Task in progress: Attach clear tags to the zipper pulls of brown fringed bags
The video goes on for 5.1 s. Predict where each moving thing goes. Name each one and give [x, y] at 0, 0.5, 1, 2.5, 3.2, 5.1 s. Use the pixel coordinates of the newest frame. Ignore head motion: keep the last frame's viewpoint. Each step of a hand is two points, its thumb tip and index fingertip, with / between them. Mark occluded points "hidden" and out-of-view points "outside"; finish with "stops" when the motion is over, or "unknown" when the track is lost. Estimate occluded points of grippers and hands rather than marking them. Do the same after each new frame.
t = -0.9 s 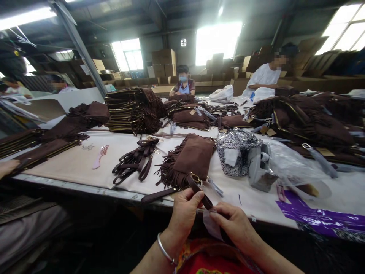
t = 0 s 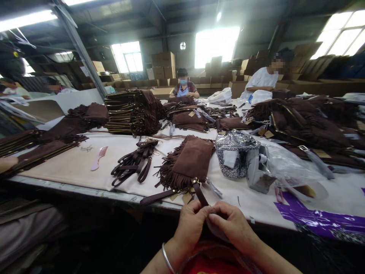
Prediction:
brown wrist strap with gold clasp: [205, 206] [211, 217] [213, 217] [191, 223] [189, 214] [192, 206]
clear plastic sleeve: [216, 227] [223, 240] [216, 225] [190, 235] [191, 210] [194, 200]
right hand: [210, 215]/[210, 218] [223, 234]/[224, 240] [206, 191]/[205, 197] [205, 187]/[204, 191] [198, 206]/[198, 202] [271, 176]/[269, 179]

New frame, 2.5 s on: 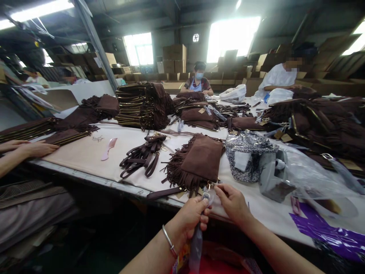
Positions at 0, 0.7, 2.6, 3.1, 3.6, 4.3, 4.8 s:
brown wrist strap with gold clasp: [199, 225] [197, 215] [200, 207] [199, 211] [193, 216] stops
clear plastic sleeve: [197, 236] [199, 211] [203, 201] [202, 205] [173, 227] [172, 219] [173, 225]
left hand: [211, 198]/[210, 203] [208, 203]/[211, 209] [210, 198]/[206, 210] [205, 202]/[207, 212] [202, 206]/[204, 210] [198, 207]/[202, 204] [202, 206]/[205, 210]
right hand: [216, 189]/[214, 192] [207, 207]/[206, 203] [292, 185]/[289, 187] [287, 193]/[288, 200] [218, 207]/[224, 219] [205, 201]/[211, 208] [207, 205]/[213, 212]

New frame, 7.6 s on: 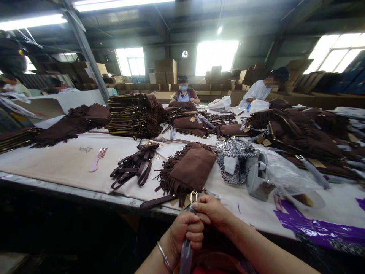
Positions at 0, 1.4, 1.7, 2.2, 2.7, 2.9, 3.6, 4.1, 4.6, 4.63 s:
brown wrist strap with gold clasp: [188, 231] [192, 229] [190, 231] [191, 230] [198, 229] [199, 226] [211, 220] [212, 219] [215, 228] [215, 228]
clear plastic sleeve: [186, 249] [191, 239] [189, 243] [189, 246] [198, 241] [199, 237] [211, 220] [209, 214] [220, 238] [220, 238]
left hand: [199, 219]/[207, 222] [197, 206]/[199, 213] [198, 203]/[198, 211] [200, 203]/[197, 211] [202, 200]/[200, 207] [199, 196]/[201, 201] [197, 192]/[199, 197] [199, 197]/[199, 200] stops
right hand: [192, 204]/[198, 210] [196, 206]/[198, 212] [198, 216]/[193, 213] [207, 235]/[200, 232] [205, 226]/[199, 227] [203, 231]/[198, 226] [208, 216]/[205, 202] [208, 213]/[204, 210] [206, 207]/[205, 218] [206, 207]/[205, 218]

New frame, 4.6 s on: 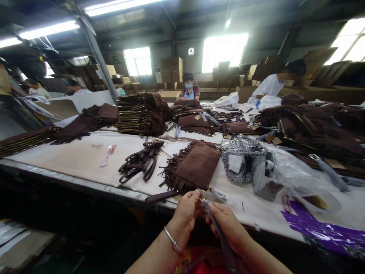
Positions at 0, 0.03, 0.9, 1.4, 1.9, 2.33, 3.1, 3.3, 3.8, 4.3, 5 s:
brown wrist strap with gold clasp: [216, 224] [216, 224] [214, 224] [214, 217] [216, 217] [216, 225] [215, 218] [215, 218] [212, 228] [209, 229] [208, 225]
clear plastic sleeve: [221, 234] [221, 234] [218, 234] [214, 215] [216, 217] [221, 234] [216, 218] [215, 218] [215, 238] [211, 239] [210, 236]
left hand: [201, 192]/[200, 195] [201, 192]/[200, 195] [200, 191]/[200, 195] [201, 191]/[200, 195] [201, 192]/[200, 196] [201, 194]/[200, 197] [201, 195]/[200, 196] [201, 195]/[201, 197] [203, 200]/[203, 202] [206, 207]/[207, 210] [207, 202]/[212, 208]
right hand: [208, 203]/[207, 214] [208, 203]/[207, 214] [210, 206]/[211, 215] [209, 211]/[213, 215] [208, 213]/[210, 215] [211, 205]/[205, 218] [209, 215]/[213, 220] [207, 215]/[210, 220] [206, 216]/[206, 222] [205, 219]/[206, 223] [203, 214]/[202, 227]

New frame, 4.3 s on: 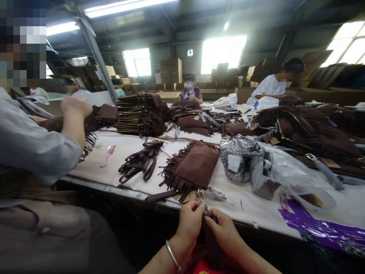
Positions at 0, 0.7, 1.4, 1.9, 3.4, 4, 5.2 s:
brown wrist strap with gold clasp: [209, 227] [207, 223] [202, 221] [204, 221] [193, 221] [191, 217] [191, 215]
clear plastic sleeve: [210, 237] [209, 233] [203, 231] [204, 231] [189, 241] [197, 204] [197, 203]
left hand: [206, 205]/[207, 209] [207, 201]/[211, 207] [207, 201]/[208, 208] [206, 200]/[209, 205] [200, 198]/[201, 205] [200, 201]/[203, 207] [197, 197]/[199, 207]
right hand: [204, 217]/[205, 222] [202, 212]/[201, 225] [204, 195]/[202, 200] [207, 194]/[205, 195] [275, 185]/[276, 186] [209, 203]/[210, 212] [198, 199]/[202, 208]

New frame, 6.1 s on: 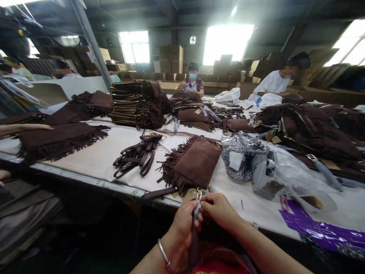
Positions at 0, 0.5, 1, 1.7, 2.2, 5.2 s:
brown wrist strap with gold clasp: [195, 223] [195, 223] [200, 223] [200, 226] [201, 221] [349, 129]
clear plastic sleeve: [194, 236] [200, 208] [197, 232] [197, 237] [201, 214] [356, 131]
left hand: [197, 201]/[201, 209] [201, 201]/[204, 213] [203, 208]/[204, 210] [195, 204]/[199, 209] [197, 220]/[202, 207] [189, 153]/[187, 159]
right hand: [201, 203]/[199, 210] [203, 200]/[199, 202] [204, 202]/[201, 204] [198, 208]/[201, 211] [204, 216]/[195, 207] [231, 190]/[225, 192]

